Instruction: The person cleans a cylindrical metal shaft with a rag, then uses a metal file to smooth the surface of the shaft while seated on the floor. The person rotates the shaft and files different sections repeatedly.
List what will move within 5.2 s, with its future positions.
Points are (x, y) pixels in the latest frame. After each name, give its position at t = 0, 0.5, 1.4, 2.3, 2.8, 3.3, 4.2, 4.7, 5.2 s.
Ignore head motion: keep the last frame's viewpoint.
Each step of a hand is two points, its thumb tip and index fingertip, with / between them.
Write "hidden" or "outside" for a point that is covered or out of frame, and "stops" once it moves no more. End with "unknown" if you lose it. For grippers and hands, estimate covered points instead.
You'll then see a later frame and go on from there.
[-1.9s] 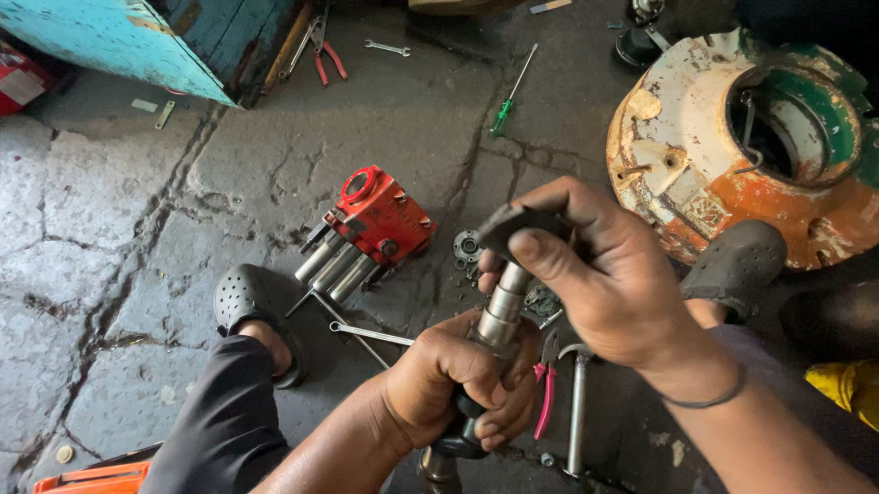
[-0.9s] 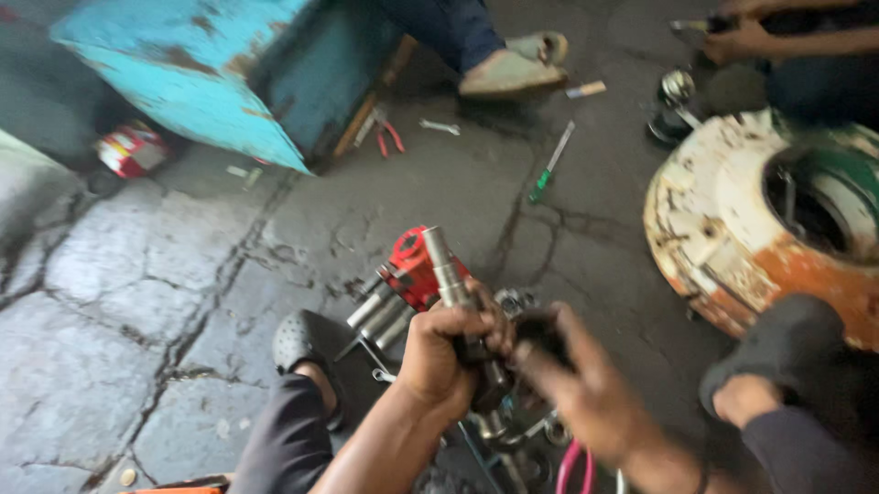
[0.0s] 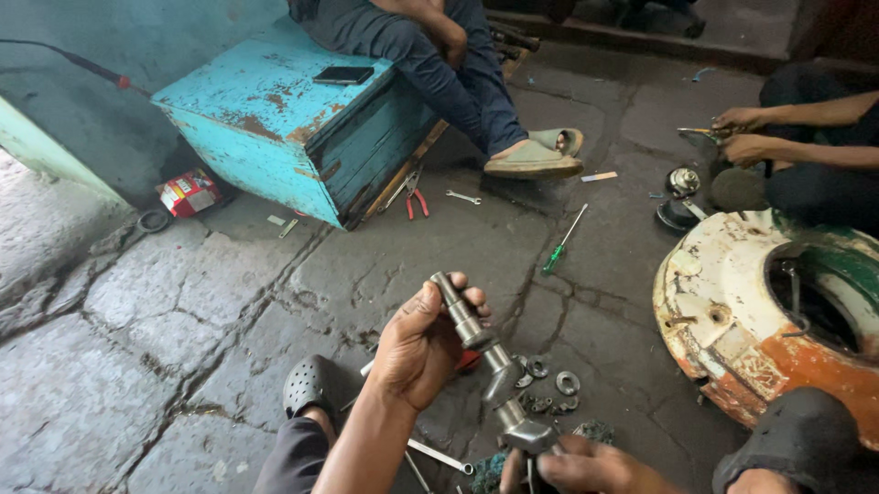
steel crankshaft: (503, 380) (547, 375) (599, 356) (607, 343) (599, 351) (654, 263) (460, 373) (444, 367) (427, 361)
dark piece of sandpaper: (547, 472) (613, 434) (700, 364) (706, 349) (695, 354) (729, 336) (552, 388) (545, 393) (579, 363)
left hand: (427, 284)/(458, 281) (444, 285)/(463, 304) (446, 291)/(465, 320) (472, 325)/(484, 301) (471, 322)/(478, 318) (436, 305)/(461, 326) (425, 310)/(437, 335) (390, 311)/(413, 335) (369, 307)/(391, 327)
right hand: (543, 459)/(512, 475) (573, 435)/(595, 410) (699, 370)/(686, 323) (689, 360)/(694, 311) (702, 361)/(691, 312) (667, 339)/(698, 317) (536, 396)/(535, 372) (540, 409)/(523, 383) (580, 380)/(578, 330)

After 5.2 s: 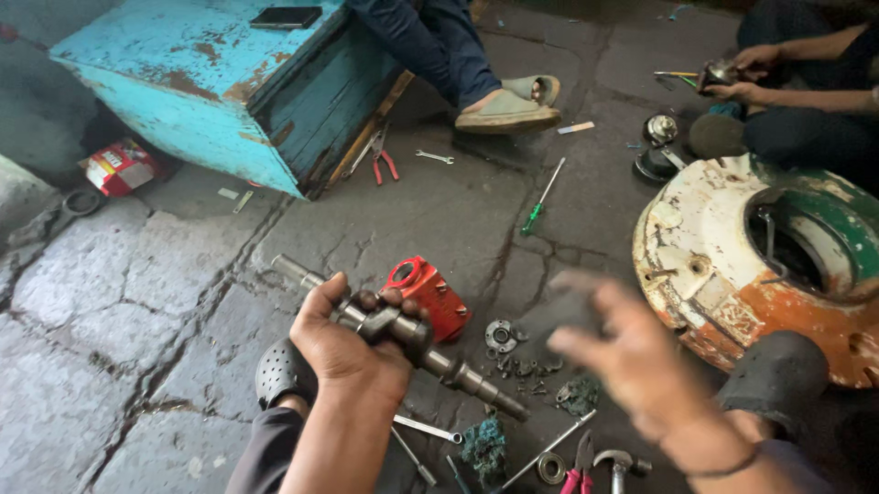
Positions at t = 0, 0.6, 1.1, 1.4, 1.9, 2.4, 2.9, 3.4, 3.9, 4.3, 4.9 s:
steel crankshaft: (401, 329) (397, 329) (393, 325) (392, 321) (399, 330) (409, 331) (419, 324) (418, 329) (407, 315) (406, 308) (411, 308)
dark piece of sandpaper: (560, 322) (525, 361) (515, 381) (519, 393) (519, 474) (517, 473) (521, 464) (514, 465) (513, 391) (514, 394) (506, 364)
left hand: (334, 275)/(361, 296) (334, 278)/(358, 300) (334, 278)/(357, 298) (333, 274)/(354, 295) (336, 262)/(357, 302) (362, 243)/(360, 295) (366, 234)/(367, 282) (361, 242)/(370, 279) (397, 270)/(402, 301) (385, 255)/(402, 290) (387, 261)/(408, 281)
right hand: (561, 340)/(559, 288) (515, 360)/(511, 320) (503, 390)/(504, 367) (492, 413)/(508, 375) (490, 439)/(482, 464) (480, 440)/(500, 449) (491, 431)/(509, 466) (485, 440)/(500, 470) (492, 397)/(506, 376) (501, 358)/(487, 402) (486, 378)/(498, 337)

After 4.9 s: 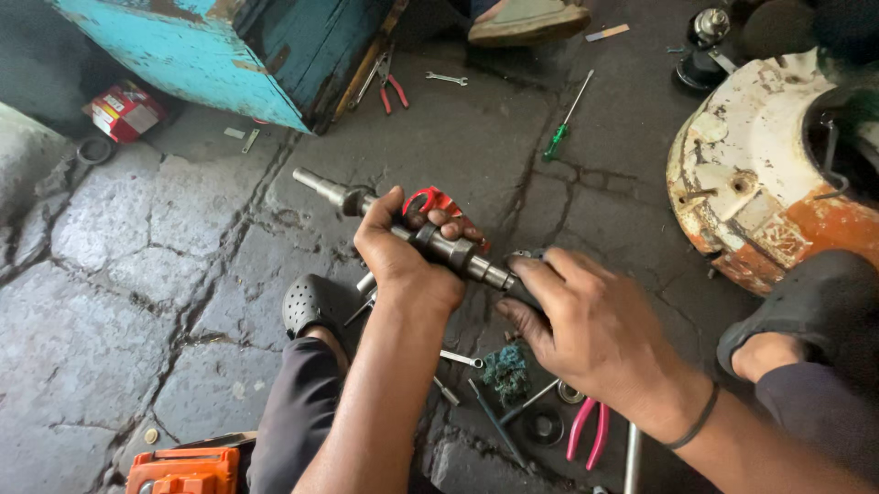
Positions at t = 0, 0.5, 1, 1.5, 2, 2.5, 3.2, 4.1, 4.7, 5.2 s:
steel crankshaft: (423, 239) (416, 236) (415, 238) (417, 241) (419, 242) (412, 244) (384, 235) (392, 249) (396, 243) (399, 247)
dark piece of sandpaper: (526, 294) (522, 307) (528, 308) (520, 319) (524, 321) (537, 319) (515, 308) (524, 317) stops
left hand: (394, 188)/(418, 208) (389, 183)/(403, 219) (393, 185)/(401, 220) (400, 191)/(403, 222) (404, 192)/(405, 220) (392, 199)/(400, 226) (366, 202)/(385, 227) (369, 204)/(384, 233) stops
right hand: (504, 308)/(518, 265) (505, 319)/(518, 293) (510, 304)/(530, 290) (508, 316)/(529, 295) (506, 300)/(521, 288) (529, 274)/(529, 328) (515, 296)/(513, 304) (517, 305)/(522, 284) (528, 279)/(519, 297) (511, 308)/(525, 294)

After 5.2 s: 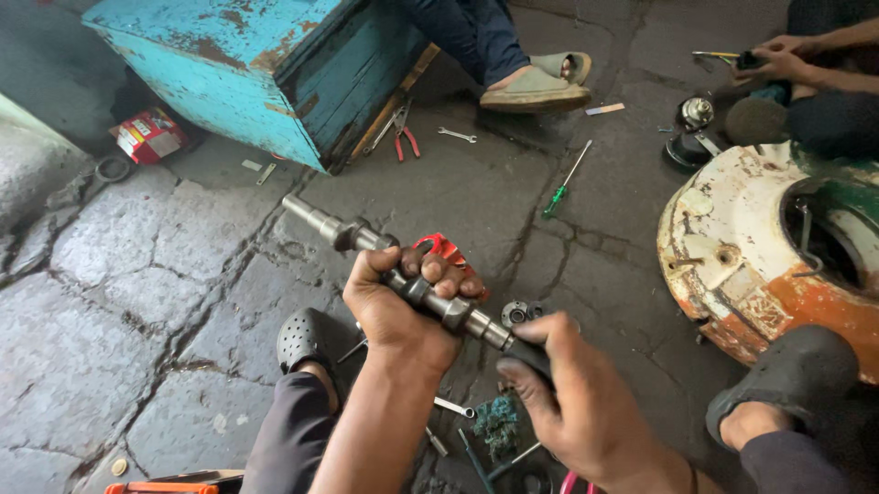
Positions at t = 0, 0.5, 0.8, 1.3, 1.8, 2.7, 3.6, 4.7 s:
steel crankshaft: (412, 288) (408, 284) (393, 286) (391, 282) (425, 304) (410, 284) (423, 290) (423, 292)
dark piece of sandpaper: (529, 358) (521, 360) (547, 374) (534, 396) (527, 362) (530, 371) stops
left hand: (391, 252)/(403, 273) (386, 256)/(404, 276) (363, 256)/(387, 275) (361, 251)/(387, 276) (411, 229)/(429, 251) (422, 232)/(429, 260) (430, 233)/(436, 258) (428, 234)/(439, 256)
right hand: (515, 353)/(527, 340) (527, 335)/(512, 345) (546, 330)/(526, 372) (530, 356)/(508, 372) (522, 360)/(530, 337) (520, 354)/(524, 339) (519, 355)/(527, 353) (510, 356)/(523, 349)

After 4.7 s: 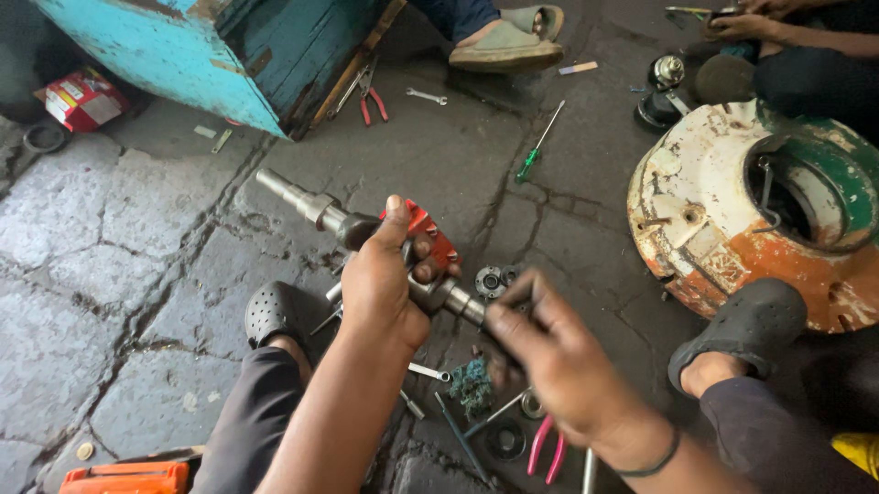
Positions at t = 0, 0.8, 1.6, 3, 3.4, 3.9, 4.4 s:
steel crankshaft: (391, 258) (391, 257) (388, 259) (360, 252) (300, 254) (288, 262) (288, 245)
dark piece of sandpaper: (504, 336) (499, 346) (546, 326) (524, 349) (548, 387) (548, 380) (548, 373)
blue-green rag: (470, 386) (470, 386) (470, 386) (470, 386) (470, 386) (467, 387) (555, 373)
left hand: (395, 196)/(408, 220) (388, 197)/(405, 224) (378, 191)/(382, 224) (363, 190)/(373, 223) (311, 195)/(320, 228) (306, 210)/(312, 237) (312, 197)/(321, 219)
right hand: (482, 320)/(496, 312) (482, 318)/(495, 312) (555, 287)/(537, 296) (515, 319)/(510, 320) (542, 386)/(557, 367) (490, 408)/(494, 377) (620, 297)/(597, 292)

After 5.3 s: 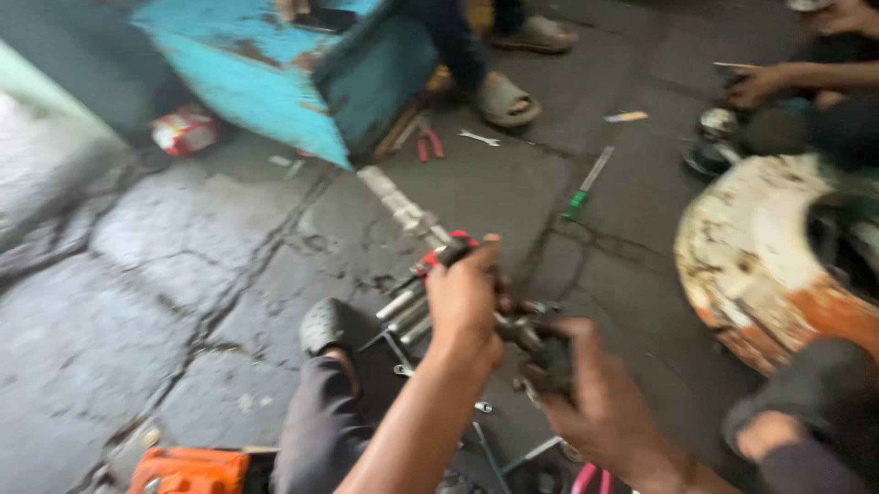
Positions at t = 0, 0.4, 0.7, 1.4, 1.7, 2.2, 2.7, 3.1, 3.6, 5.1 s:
steel crankshaft: (464, 274) (473, 279) (472, 275) (433, 279) (452, 281) (462, 283) (481, 295) (503, 304) (510, 313) (570, 239)
blue-green rag: (552, 364) (566, 347) (578, 360) (693, 336) (672, 333) (590, 351) (611, 350) (643, 294) (587, 329) (558, 269)
left hand: (492, 237)/(484, 257) (490, 235)/(488, 253) (479, 227)/(478, 250) (452, 233)/(452, 253) (481, 242)/(485, 259) (499, 256)/(500, 267) (493, 263)/(496, 261) (521, 276)/(527, 273) (541, 287)/(538, 287) (510, 309)/(517, 259)
right hand: (531, 375)/(550, 329) (551, 345)/(561, 310) (574, 377)/(582, 326) (695, 320)/(649, 298) (678, 312)/(637, 276) (522, 369)/(528, 310) (591, 311)/(572, 321) (681, 279)/(632, 248) (604, 336)/(620, 322) (606, 332)/(610, 329)

